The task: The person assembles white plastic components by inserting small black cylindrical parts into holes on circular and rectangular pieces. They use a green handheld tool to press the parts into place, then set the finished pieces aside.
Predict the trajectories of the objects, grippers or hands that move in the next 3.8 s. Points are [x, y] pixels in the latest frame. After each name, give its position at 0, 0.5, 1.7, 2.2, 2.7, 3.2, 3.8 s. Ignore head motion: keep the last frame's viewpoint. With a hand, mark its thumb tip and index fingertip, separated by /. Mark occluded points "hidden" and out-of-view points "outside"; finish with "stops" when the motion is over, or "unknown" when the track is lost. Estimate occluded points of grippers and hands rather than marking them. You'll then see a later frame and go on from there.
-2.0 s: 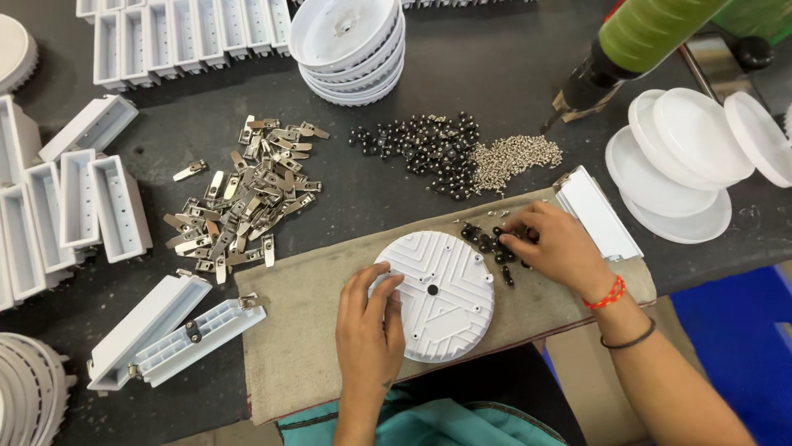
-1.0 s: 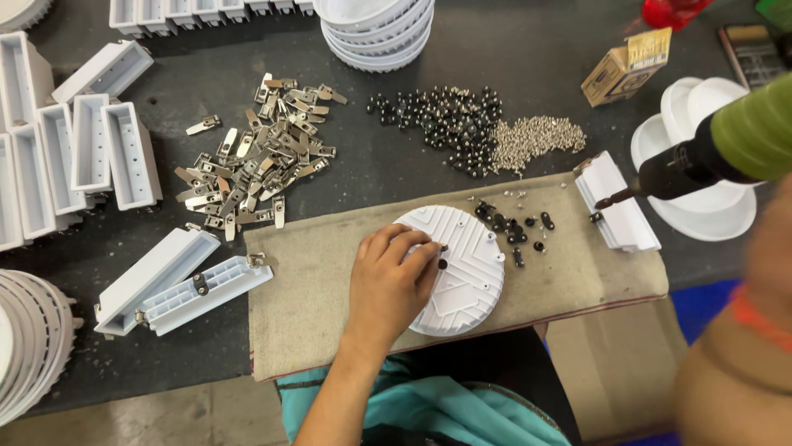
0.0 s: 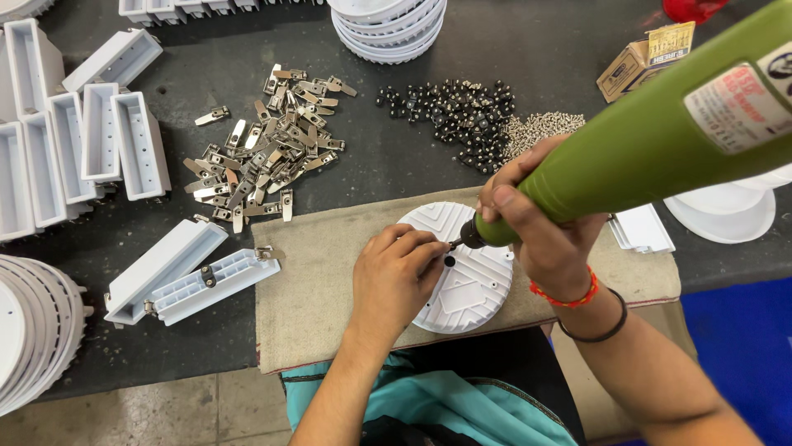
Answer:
green electric screwdriver: [637, 146] [619, 147] [780, 105] [666, 147] [640, 164] [615, 170] [621, 155]
round white ribbed housing: [449, 266] [445, 264] [461, 285] [455, 281] [446, 272] [441, 272] [440, 274]
small black plastic clamp: [449, 247] [446, 245] [465, 264] [457, 259] [443, 252] [438, 252] [432, 254]
left hand: [439, 260]/[442, 247] [437, 259]/[441, 244] [455, 276]/[458, 262] [446, 272]/[448, 259] [436, 263]/[437, 251] [431, 265]/[431, 249] [408, 261]/[419, 230]
right hand: [503, 189]/[526, 169] [477, 198]/[502, 171] outside/[771, 89] [751, 228]/[575, 174] [721, 235]/[563, 181] [663, 228]/[521, 191] [715, 219]/[535, 179]

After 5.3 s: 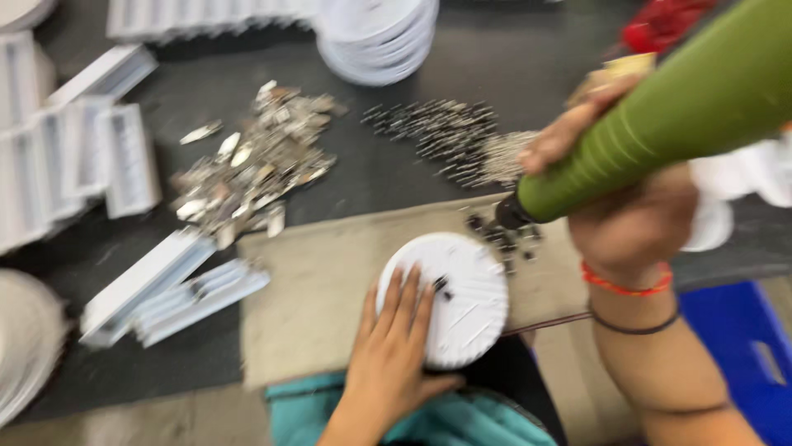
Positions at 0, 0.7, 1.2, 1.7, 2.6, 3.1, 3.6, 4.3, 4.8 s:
green electric screwdriver: [656, 118] [642, 60] stops
round white ribbed housing: [443, 300] [440, 292] [453, 291] [453, 291] [443, 285] [531, 305] [527, 300] [504, 320] [495, 319]
translucent white round lid: [755, 161] [786, 177] [677, 361] [558, 399] [536, 311] [539, 316] [549, 308] [521, 336] [513, 331]
small black plastic clamp: [439, 284] hidden hidden hidden hidden hidden hidden hidden [470, 298]
left hand: [449, 383]/[424, 289] [397, 258]/[393, 236] [519, 380]/[484, 308] [535, 424]/[539, 412] [393, 291]/[369, 269] [533, 352]/[515, 291] [521, 339]/[514, 285] [527, 359]/[508, 302] [529, 359]/[500, 300]
right hand: [703, 175]/[590, 122] [718, 191]/[725, 186] [678, 346]/[666, 314] [590, 386]/[597, 346] [584, 319]/[584, 294] [537, 316]/[557, 286] [522, 321]/[550, 310] [520, 332]/[531, 295] [552, 308]/[554, 268]

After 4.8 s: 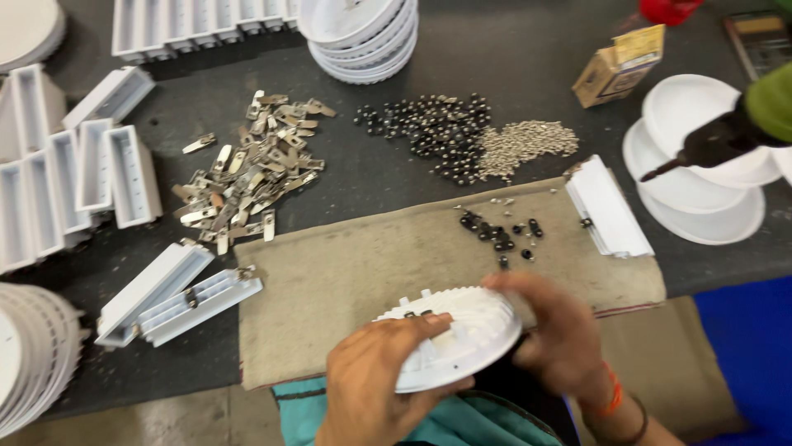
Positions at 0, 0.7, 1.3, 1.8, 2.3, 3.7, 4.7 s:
green electric screwdriver: [755, 121] [755, 121] [755, 121] [755, 121] [755, 121] [696, 245] [694, 224]
round white ribbed housing: [445, 337] [449, 333] [442, 345] [453, 334] [447, 328] [445, 306] [431, 271]
left hand: [475, 384]/[438, 321] [473, 369]/[433, 316] [465, 381]/[423, 332] [478, 372]/[447, 317] [473, 357]/[444, 304] [459, 332]/[424, 282] [453, 295]/[414, 250]
right hand: [515, 322]/[515, 279] [510, 210]/[513, 202] [509, 212]/[515, 205] [504, 355]/[497, 338] [491, 362]/[473, 342] [629, 305]/[632, 256] [548, 276]/[563, 214]

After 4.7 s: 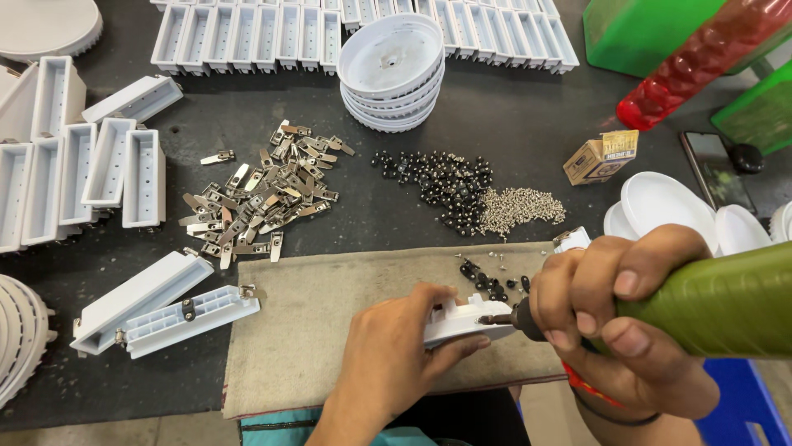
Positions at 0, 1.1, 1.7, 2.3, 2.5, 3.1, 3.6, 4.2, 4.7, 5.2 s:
green electric screwdriver: [705, 307] [656, 136] [656, 136] [656, 136] [656, 136] [656, 136] [656, 136] [656, 136] [656, 136] [682, 296]
round white ribbed housing: [460, 320] [405, 326] [427, 359] [420, 346] [428, 341] [411, 354] [430, 347] [437, 333] [442, 331] [439, 326]
left hand: [482, 345]/[448, 298] [311, 371]/[349, 315] [475, 416]/[448, 359] [470, 379]/[432, 333] [479, 372]/[445, 328] [456, 381]/[425, 335] [468, 374]/[447, 325] [469, 364]/[440, 320] [466, 366]/[433, 325] [472, 368]/[434, 325]
right hand: [617, 335]/[631, 287] [438, 403]/[454, 332] [562, 356]/[610, 310] [546, 250]/[540, 241] [513, 268]/[509, 260] [528, 340]/[534, 323] [488, 370]/[474, 353] [496, 357]/[465, 345] [576, 280]/[607, 216] [650, 331]/[648, 296]

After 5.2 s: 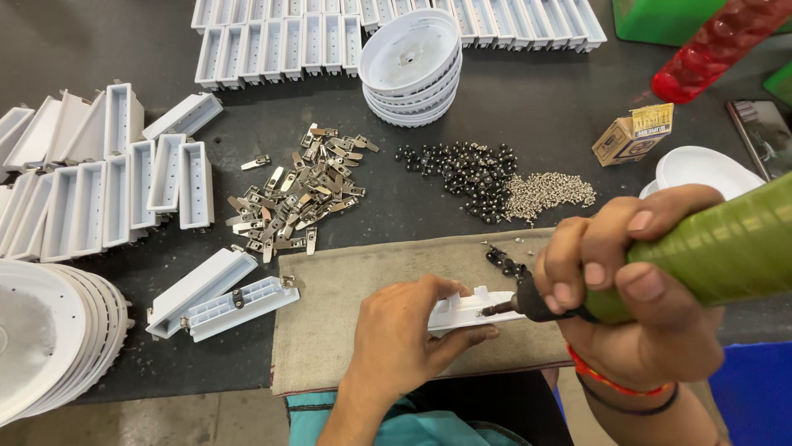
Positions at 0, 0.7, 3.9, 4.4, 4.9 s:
green electric screwdriver: [699, 254] [688, 251] [766, 38] stops
round white ribbed housing: [468, 310] [464, 300] outside stops
round white ribbed housing: [410, 53] [410, 53] [410, 53] [419, 58] [380, 284]
left hand: [493, 333]/[455, 295] [489, 324]/[453, 285] [509, 267]/[506, 251] [469, 88]/[464, 76] [369, 339]/[357, 312]
right hand: [646, 272]/[647, 242] [585, 273]/[601, 229] unknown

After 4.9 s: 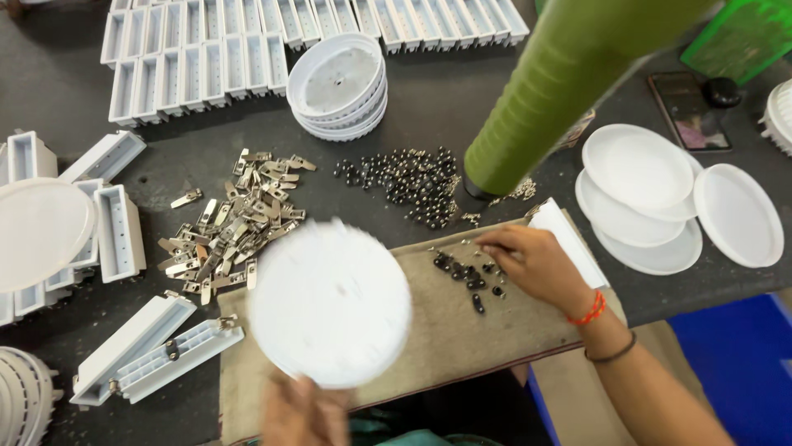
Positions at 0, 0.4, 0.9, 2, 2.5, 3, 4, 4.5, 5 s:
round white ribbed housing: [330, 305] [402, 344] [390, 348] [401, 324] [398, 320] [394, 316] [382, 337] [391, 339] [402, 334]
small black plastic clamp: hidden [459, 270] [463, 267] [446, 268] [404, 311] [398, 304] hidden hidden hidden
left hand: [306, 372]/[295, 343] [400, 432]/[412, 443] [398, 426]/[386, 341] [407, 356]/[368, 316] [420, 393]/[375, 315] [413, 388]/[368, 313] [397, 406]/[358, 332] [404, 403]/[362, 329] [418, 403]/[374, 326]
right hand: [489, 249]/[482, 238] [463, 281]/[462, 264] [467, 274]/[470, 261] [458, 282]/[449, 269] [408, 315]/[403, 309] [401, 310]/[398, 307] [389, 335]/[382, 327] [394, 329]/[392, 319] [407, 323]/[405, 320]

